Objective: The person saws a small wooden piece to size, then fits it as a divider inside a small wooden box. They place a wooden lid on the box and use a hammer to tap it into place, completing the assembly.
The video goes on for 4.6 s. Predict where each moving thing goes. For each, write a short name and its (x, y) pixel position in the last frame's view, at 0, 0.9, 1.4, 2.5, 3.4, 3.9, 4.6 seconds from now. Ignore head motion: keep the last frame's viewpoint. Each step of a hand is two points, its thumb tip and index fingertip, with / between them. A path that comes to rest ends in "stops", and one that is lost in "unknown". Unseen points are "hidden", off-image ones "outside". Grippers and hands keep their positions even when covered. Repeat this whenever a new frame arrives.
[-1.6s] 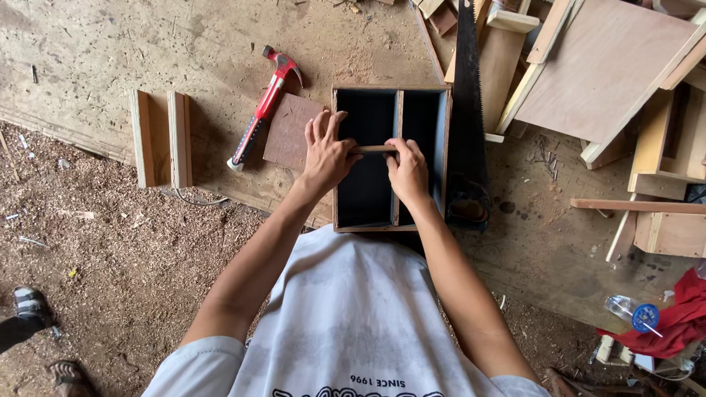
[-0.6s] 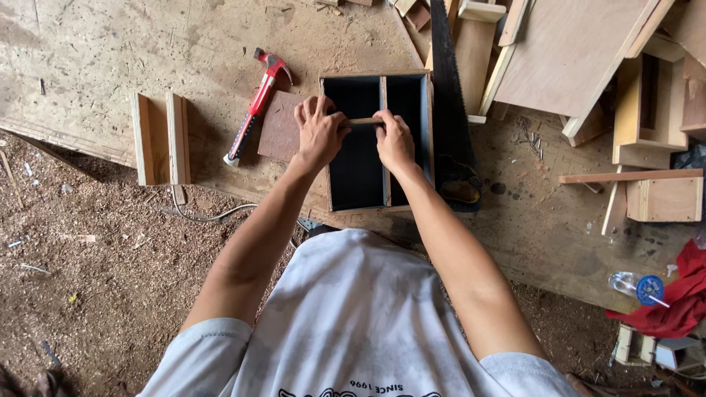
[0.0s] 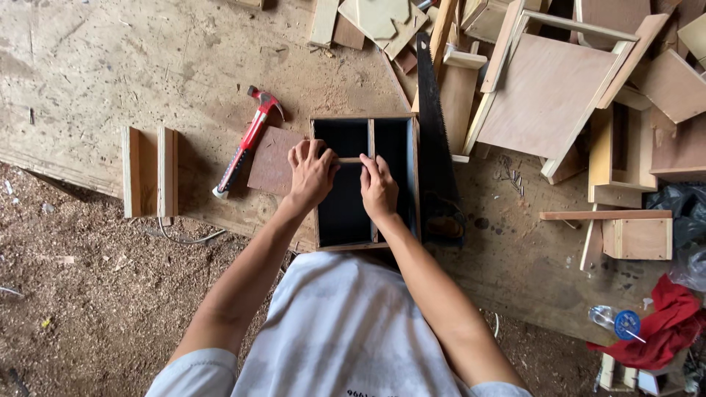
small wooden divider panel: (346, 161) (354, 151) (351, 153) (353, 154) (352, 153) (354, 146) (358, 138)
left hand: (338, 165)/(336, 156) (336, 159)/(335, 146) (334, 159)/(335, 147) (335, 160)/(335, 147) (336, 160)/(334, 149) (337, 148)/(333, 133) (341, 140)/(344, 131)
right hand: (364, 164)/(363, 152) (367, 162)/(380, 136) (374, 156)/(374, 148) (373, 158)/(377, 149) (370, 158)/(375, 148) (374, 155)/(379, 151) (368, 152)/(373, 141)

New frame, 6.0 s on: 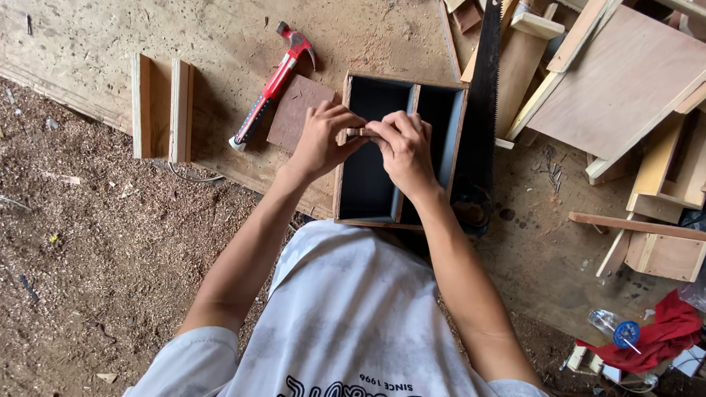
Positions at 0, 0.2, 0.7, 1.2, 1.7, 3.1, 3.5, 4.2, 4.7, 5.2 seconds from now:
wooden box with dark lining: (399, 151) (399, 151) (399, 151) (399, 151) (399, 151) (399, 151) (399, 151) (399, 151) (394, 144) (378, 138)
small wooden divider panel: (370, 132) (366, 131) (363, 135) (365, 138) (375, 140) (375, 141) (369, 142) (369, 142) (378, 147) (414, 141)
left hand: (363, 142)/(363, 122) (359, 139)/(356, 129) (353, 151)/(353, 128) (359, 151)/(355, 121) (363, 148)/(362, 134) (360, 151)/(359, 132) (359, 159)/(346, 118) (335, 166)/(310, 138) (353, 156)/(346, 115) (342, 138)/(392, 115)
right hand: (372, 138)/(371, 127) (379, 137)/(376, 124) (379, 140)/(372, 133) (380, 142)/(373, 134) (384, 153)/(385, 132) (389, 155)/(403, 132) (385, 158)/(410, 131) (375, 160)/(384, 131) (393, 147)/(386, 141) (402, 133)/(412, 138)

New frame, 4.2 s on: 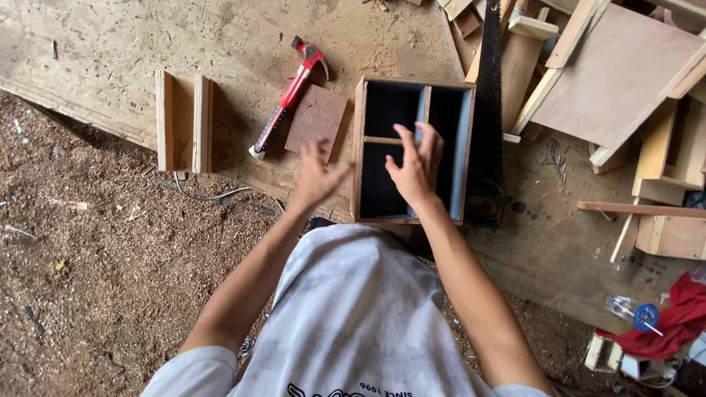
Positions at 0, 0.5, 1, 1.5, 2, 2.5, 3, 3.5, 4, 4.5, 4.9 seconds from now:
wooden box with dark lining: (413, 150) (410, 138) (398, 130) (421, 128) (413, 115) (425, 114) (429, 114) (429, 114) (433, 113) (431, 114) (427, 124)
small wooden divider panel: (384, 140) (393, 145) (428, 139) (427, 152) (418, 139) (413, 134) (428, 135) (421, 132) (421, 129) (419, 128) (425, 139)
left hand: (352, 166)/(326, 142) (368, 157)/(361, 118) (362, 135)/(409, 111) (384, 151)/(420, 98) (379, 139)/(411, 81) (390, 145)/(405, 55) (394, 140)/(405, 56) (394, 135)/(402, 54) (392, 131)/(401, 48) (391, 135)/(399, 46) (435, 159)/(418, 160)
right hand: (390, 159)/(399, 129) (407, 144)/(401, 139) (415, 131)/(424, 136) (421, 143)/(432, 133) (408, 138)/(410, 150) (405, 133)/(406, 148) (418, 136)/(417, 148) (404, 137)/(417, 152) (412, 140)/(418, 148) (411, 135)/(409, 150) (408, 143)/(408, 153)

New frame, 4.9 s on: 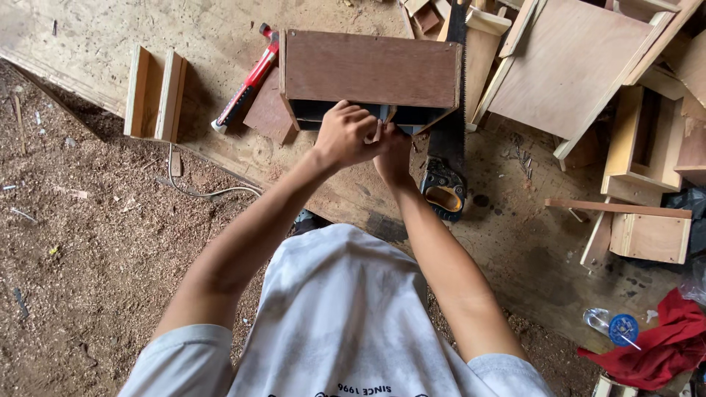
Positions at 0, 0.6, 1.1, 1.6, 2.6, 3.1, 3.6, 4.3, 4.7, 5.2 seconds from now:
small wooden divider panel: (386, 114) (390, 117) (388, 119) (385, 119) (388, 119) (385, 121) (385, 121) (383, 116) (424, 111) (424, 111)
left hand: (391, 130)/(374, 132) (391, 130)/(381, 128) (389, 132)/(380, 128) (389, 136)/(376, 129) (386, 134)/(375, 124) (386, 134)/(377, 127) (386, 134)/(377, 126) (384, 132)/(371, 115) (382, 137)/(375, 129) (469, 184)/(462, 178)
right hand: (376, 123)/(377, 135) (393, 135)/(369, 134) (396, 134)/(375, 151) (398, 143)/(375, 150) (394, 135)/(374, 143) (400, 142)/(371, 137) (402, 141)/(375, 137) (380, 140)/(379, 134) (404, 131)/(412, 131) (474, 165)/(486, 153)

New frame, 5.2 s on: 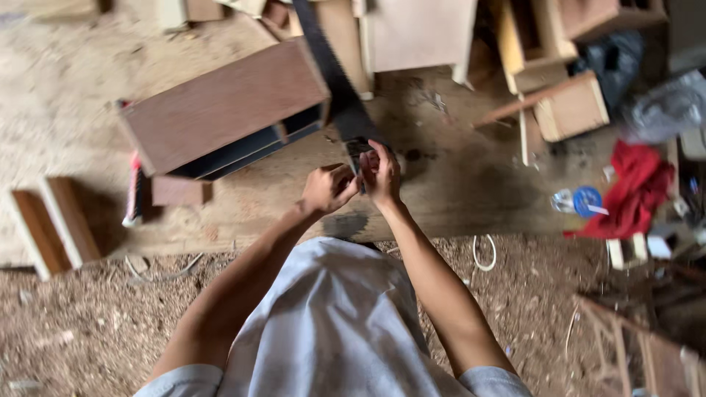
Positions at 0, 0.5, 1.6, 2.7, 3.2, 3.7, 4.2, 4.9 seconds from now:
red claw hammer: (135, 171) (135, 171) (135, 171) (193, 134) (115, 171) (361, 61) (400, 28) outside
reddish-brown plywood square: (180, 190) (180, 190) (180, 190) (180, 190) (180, 190) (180, 190) (180, 190) (236, 138)
left hand: (358, 181)/(352, 176) (411, 158)/(409, 152) (386, 162)/(390, 145) (209, 259)/(205, 250) (92, 241)/(87, 240) (157, 160)/(159, 152) (201, 146)/(206, 138) (270, 159)/(231, 153)
right hand: (363, 157)/(369, 143) (432, 138)/(425, 135) (388, 157)/(385, 158) (206, 163)/(224, 134) (179, 204)/(182, 196) (364, 91)/(383, 98) (393, 61)/(404, 60) (385, 32)/(395, 14)

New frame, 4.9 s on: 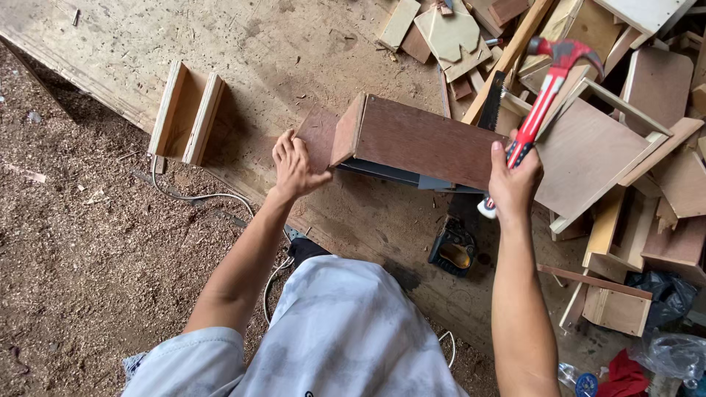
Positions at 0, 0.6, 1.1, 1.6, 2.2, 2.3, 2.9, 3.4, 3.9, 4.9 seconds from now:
wooden box with dark lining: (425, 146) (425, 146) (418, 142) (409, 140) (392, 139) (392, 137) (405, 145) (428, 138) (422, 142) (430, 142)
red claw hammer: (534, 121) (499, 116) (496, 116) (463, 52) outside outside (452, 9) (522, 99) outside (460, 36)
reddish-brown plywood square: (317, 138) (303, 130) (233, 82) stops
left hand: (327, 168)/(300, 144) (303, 165)/(276, 119) (366, 118)/(350, 112) (360, 97)/(352, 94) (358, 96)/(349, 95) (360, 97)/(351, 95) (362, 100)/(354, 98) (368, 104)/(357, 105) (373, 107)/(364, 106) (376, 107)/(369, 104)
right hand: (496, 143)/(512, 134) (479, 141)/(488, 138) (476, 145)/(491, 154) (477, 92)/(489, 96) outside outside (483, 35)/(488, 74) (510, 126)/(513, 147) (415, 18)/(450, 36) (470, 59)/(488, 68)

